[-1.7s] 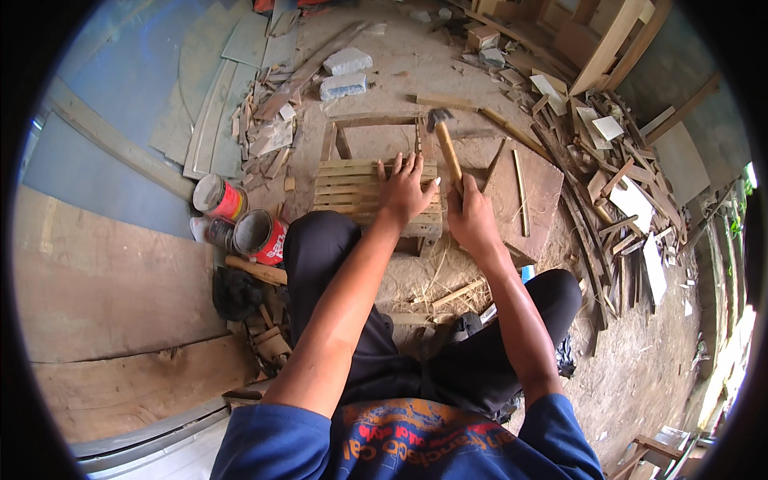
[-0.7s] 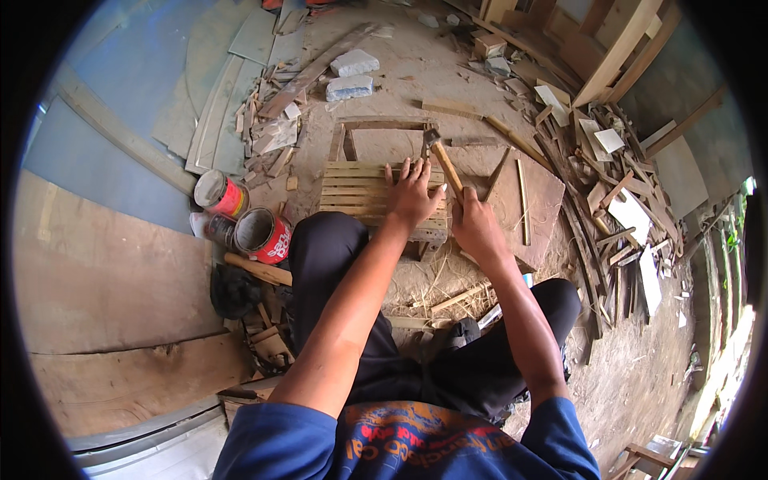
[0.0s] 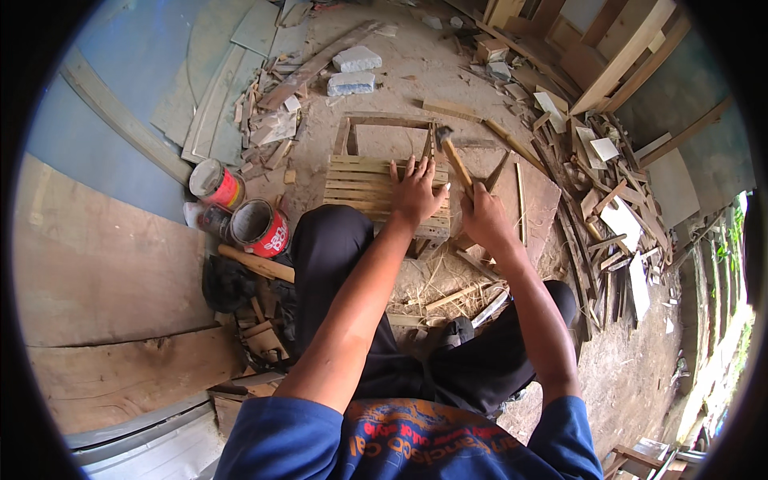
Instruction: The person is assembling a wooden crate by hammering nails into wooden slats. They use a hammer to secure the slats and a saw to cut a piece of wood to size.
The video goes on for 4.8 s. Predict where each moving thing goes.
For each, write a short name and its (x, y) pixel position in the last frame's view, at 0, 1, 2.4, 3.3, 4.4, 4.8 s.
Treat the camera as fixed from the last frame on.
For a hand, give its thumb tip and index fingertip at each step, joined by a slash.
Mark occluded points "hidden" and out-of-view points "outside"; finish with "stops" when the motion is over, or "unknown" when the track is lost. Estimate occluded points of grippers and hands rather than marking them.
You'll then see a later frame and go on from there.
claw hammer with wooden handle: (457, 164) (454, 177) (456, 171) (475, 151) (467, 179) (462, 176)
left hand: (445, 187)/(430, 159) (442, 192)/(436, 166) (442, 186)/(425, 158) (437, 182)/(425, 158) (428, 180)/(419, 159) (429, 179)/(419, 157)
right hand: (462, 195)/(470, 196) (456, 205)/(463, 212) (459, 201)/(464, 197) (474, 187)/(477, 184) (470, 214)/(467, 227) (462, 208)/(465, 212)

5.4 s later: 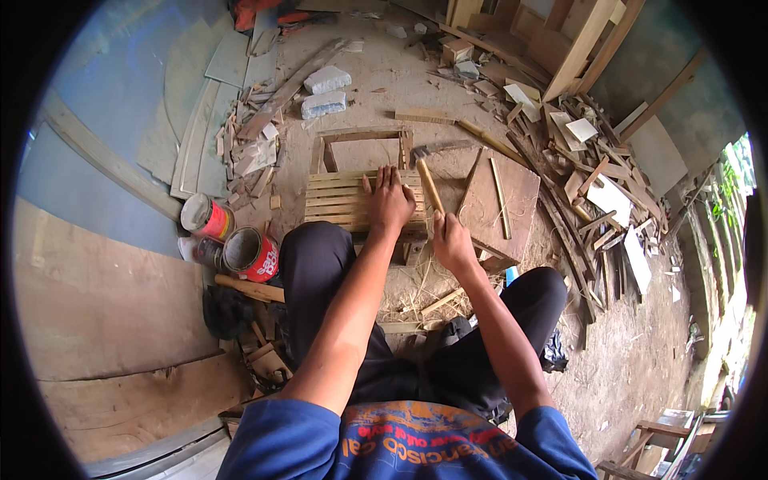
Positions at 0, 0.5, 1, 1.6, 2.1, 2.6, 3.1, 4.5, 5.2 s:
claw hammer with wooden handle: (430, 185) (436, 175) (431, 187) (442, 176) (608, 305) (486, 357) (475, 371) stops
left hand: (404, 185)/(392, 164) (404, 187)/(392, 166) (403, 186)/(391, 166) (401, 183)/(392, 163) (411, 187)/(401, 167) (432, 222)/(430, 214) (431, 224)/(427, 217) (443, 233)/(435, 226) (447, 216)/(450, 210)
right hand: (435, 209)/(441, 215) (443, 206)/(448, 216) (437, 209)/(441, 225) (446, 200)/(443, 224) (568, 325)/(557, 312) (475, 372)/(480, 378) (482, 364)/(487, 364) (476, 295)/(478, 301) (509, 225)/(502, 233)

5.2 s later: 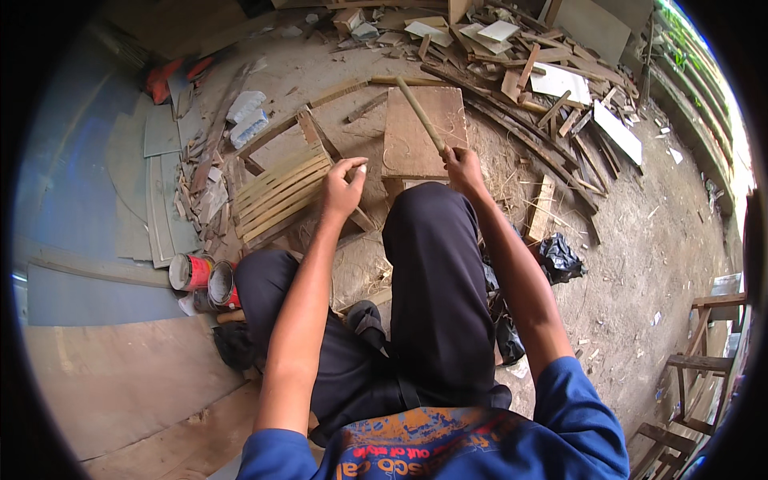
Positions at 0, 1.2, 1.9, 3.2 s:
thin bamboo slat: (422, 118) (407, 130) (368, 130) (402, 144)
left hand: (363, 167)/(365, 161) (398, 112)/(388, 104) (333, 111)/(325, 100) (395, 116)/(392, 110)
right hand: (444, 148)/(444, 159) (478, 326)/(490, 318) (464, 290)/(466, 289) (469, 266)/(484, 237)

